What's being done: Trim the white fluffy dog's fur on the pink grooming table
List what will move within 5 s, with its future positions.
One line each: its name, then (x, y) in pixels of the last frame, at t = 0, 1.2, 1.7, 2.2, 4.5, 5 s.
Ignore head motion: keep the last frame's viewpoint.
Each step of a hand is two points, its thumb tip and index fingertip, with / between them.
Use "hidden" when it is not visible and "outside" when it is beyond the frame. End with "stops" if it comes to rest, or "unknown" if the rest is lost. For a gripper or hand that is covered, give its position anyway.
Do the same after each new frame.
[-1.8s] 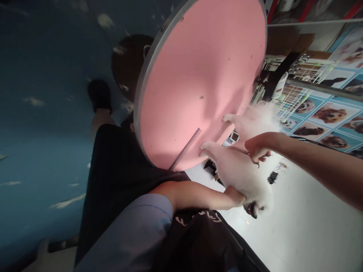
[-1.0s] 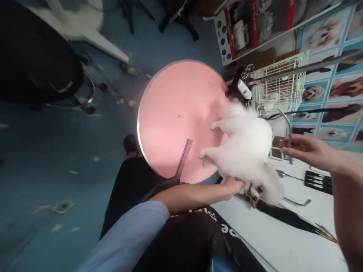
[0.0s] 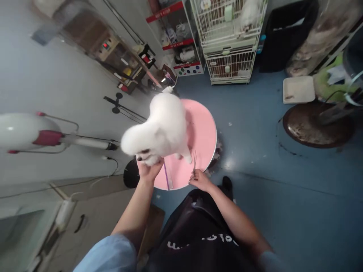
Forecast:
fluffy white dog: (162, 130) (154, 132) (162, 130) (173, 127) (158, 172) (157, 172)
curved grooming scissors: (195, 168) (190, 167) (192, 183) (174, 202) hidden (160, 148)
left hand: (145, 151)/(148, 152) (134, 157)/(140, 150) (172, 162)/(171, 162) (175, 164)/(170, 167) (130, 176)/(129, 176) unknown
right hand: (190, 183)/(192, 176) (187, 178)/(188, 172) (184, 186)/(186, 189) (174, 200)/(172, 204) unknown

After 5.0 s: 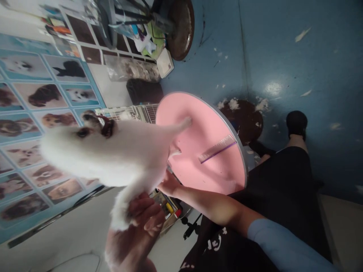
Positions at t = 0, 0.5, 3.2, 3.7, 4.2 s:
curved grooming scissors: (168, 162) (167, 181) (174, 159) (170, 154) (184, 158)
right hand: (154, 186)/(155, 179) (157, 201)/(161, 190) (173, 171)/(163, 165) (163, 156)/(156, 156) (175, 169)/(171, 169)

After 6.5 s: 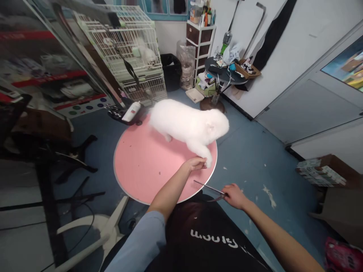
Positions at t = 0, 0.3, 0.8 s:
curved grooming scissors: (217, 199) (196, 184) (224, 180)
purple grooming comb: (209, 187) (182, 180) (175, 179)
right hand: (222, 194)/(221, 196) (199, 187)/(199, 187) (215, 187)/(216, 184)

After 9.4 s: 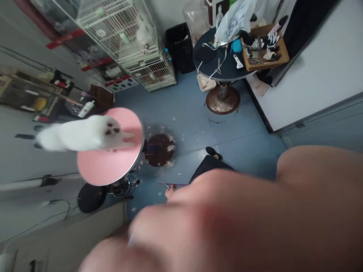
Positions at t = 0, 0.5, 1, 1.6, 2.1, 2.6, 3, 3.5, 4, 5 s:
fluffy white dog: (85, 134) (85, 134) (85, 134) (85, 134) (85, 134) (85, 134) (85, 134) (85, 134) (92, 150) hidden
curved grooming scissors: hidden (214, 107) (217, 72) (235, 56) (227, 64) (218, 73) (199, 110) (168, 119) (159, 118) (158, 129)
purple grooming comb: hidden (185, 102) (199, 65) (226, 28) (219, 36) (209, 46) (185, 103) (142, 125) (122, 126) (120, 140)
straight metal scissors: hidden (186, 120) (200, 91) (220, 59) (219, 58) (221, 55) hidden hidden hidden hidden

